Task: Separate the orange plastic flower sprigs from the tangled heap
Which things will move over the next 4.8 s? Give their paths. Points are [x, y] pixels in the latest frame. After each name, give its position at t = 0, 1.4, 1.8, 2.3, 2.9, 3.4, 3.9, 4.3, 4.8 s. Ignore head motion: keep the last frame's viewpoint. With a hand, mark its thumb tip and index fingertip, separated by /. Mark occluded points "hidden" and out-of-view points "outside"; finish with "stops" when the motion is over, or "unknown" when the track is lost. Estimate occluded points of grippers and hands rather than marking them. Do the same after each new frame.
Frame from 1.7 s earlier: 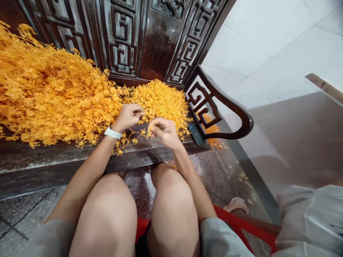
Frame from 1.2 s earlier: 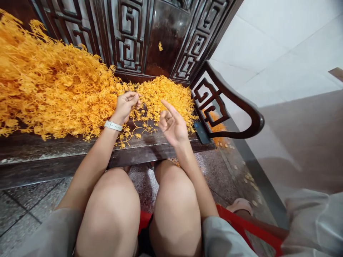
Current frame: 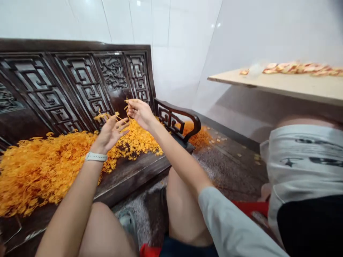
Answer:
orange plastic flower sprig: [114, 118] [119, 139] [117, 141] [101, 139] [111, 139] [111, 135] [113, 137] [114, 129] [117, 137]
left hand: [115, 117]/[119, 115] [130, 141]/[126, 138] [125, 140]/[123, 137] [105, 132]/[105, 133] [117, 131]/[114, 131] [121, 133]/[121, 135] [122, 138]/[123, 137] [122, 130]/[122, 131] [128, 135]/[125, 134]
right hand: [128, 103]/[129, 105] [124, 141]/[124, 137] [127, 150]/[128, 152] [121, 129]/[120, 130] [121, 131]/[123, 132] [130, 126]/[126, 129] [123, 124]/[125, 132] [125, 125]/[130, 133] [123, 128]/[128, 135]

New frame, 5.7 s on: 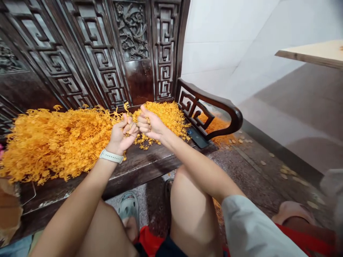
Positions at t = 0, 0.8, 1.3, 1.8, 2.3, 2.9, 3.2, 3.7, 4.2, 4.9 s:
orange plastic flower sprig: [124, 119] [127, 116] [119, 117] [134, 127] [130, 121] [133, 121] [140, 125] [134, 122] [101, 112] [129, 121]
left hand: [129, 112]/[130, 122] [141, 120]/[136, 125] [131, 111]/[134, 116] [142, 122]/[142, 121] [139, 116]/[140, 125] [148, 121]/[143, 122] [149, 129]/[145, 130] [149, 124]/[148, 127] [117, 112]/[116, 116] [141, 121]/[137, 121]
right hand: [140, 103]/[145, 116] [136, 114]/[135, 110] [141, 113]/[145, 112] [144, 107]/[144, 111] [149, 109]/[145, 108] [141, 110]/[140, 115] [141, 112]/[147, 121] [140, 106]/[148, 118] [145, 143]/[159, 144] [137, 124]/[136, 127]

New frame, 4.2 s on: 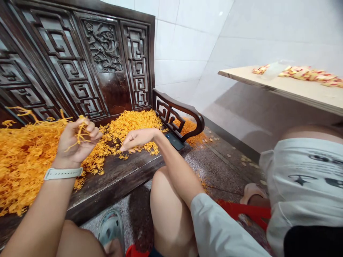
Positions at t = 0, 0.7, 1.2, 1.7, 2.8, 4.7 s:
orange plastic flower sprig: [67, 125] [102, 131] [193, 180] hidden hidden hidden
left hand: [87, 123]/[85, 127] [116, 130]/[112, 131] [132, 175]/[137, 161] [102, 168]/[99, 164] [96, 153]/[85, 145] [113, 134]/[111, 139]
right hand: [120, 151]/[134, 150] [110, 133]/[111, 136] [183, 179]/[182, 182] [184, 190]/[182, 200] unknown

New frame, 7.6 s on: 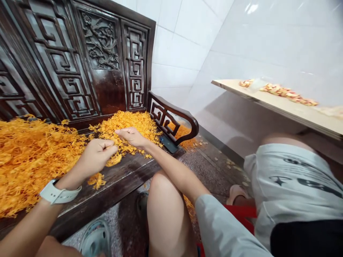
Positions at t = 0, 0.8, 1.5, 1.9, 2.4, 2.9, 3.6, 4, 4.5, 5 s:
orange plastic flower sprig: [108, 161] [113, 151] [91, 147] [99, 156] [110, 165] [95, 153] [89, 143] [93, 142] [91, 141] [98, 139]
left hand: [117, 147]/[102, 153] [122, 142]/[110, 154] [96, 128]/[101, 133] [103, 129]/[108, 133] [118, 136]/[117, 144] [103, 134]/[102, 146] [96, 134]/[93, 144] [100, 134]/[93, 146] [93, 135]/[91, 145] unknown
right hand: [112, 131]/[125, 137] [130, 109]/[132, 113] [130, 107]/[123, 118] [115, 102]/[108, 114] [120, 106]/[126, 118] [140, 113]/[142, 121] [124, 146]/[133, 145] [125, 113]/[123, 115] [111, 132]/[115, 138] [94, 157]/[108, 155]

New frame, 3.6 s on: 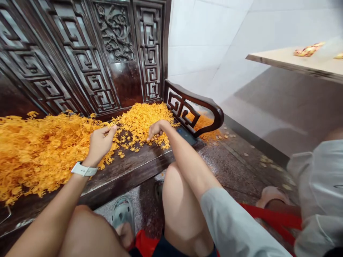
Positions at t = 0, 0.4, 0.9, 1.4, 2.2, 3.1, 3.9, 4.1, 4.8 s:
orange plastic flower sprig: [111, 136] [114, 135] [113, 134] [117, 132] [122, 133] hidden [115, 118] [108, 110] [113, 117]
right hand: [142, 138]/[150, 138] [142, 107]/[140, 109] [129, 126]/[133, 131] [114, 147]/[127, 147] [124, 136]/[128, 134] [138, 100]/[133, 109] [116, 122]/[123, 126] [121, 121]/[123, 121] [130, 101]/[129, 112]

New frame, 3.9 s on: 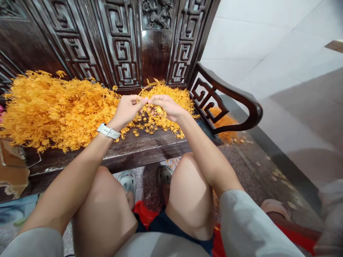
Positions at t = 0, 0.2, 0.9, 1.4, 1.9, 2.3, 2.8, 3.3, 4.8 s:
orange plastic flower sprig: [144, 94] [138, 83] [142, 92] [150, 93] [144, 94] [136, 92] [141, 101] [148, 104] [144, 91]
left hand: [151, 97]/[146, 105] [147, 97]/[142, 104] [152, 106]/[152, 112] [163, 109]/[154, 114] [163, 110]/[155, 113] [150, 107]/[146, 108] [146, 106]/[144, 110] [153, 107]/[151, 110] [148, 100]/[146, 103]
right hand: [145, 98]/[150, 105] [150, 99]/[151, 99] [163, 78]/[157, 91] [162, 78]/[157, 95] [161, 107]/[171, 109] [174, 83]/[168, 92] [144, 97]/[151, 93] [149, 86]/[153, 97] [171, 87]/[168, 88]

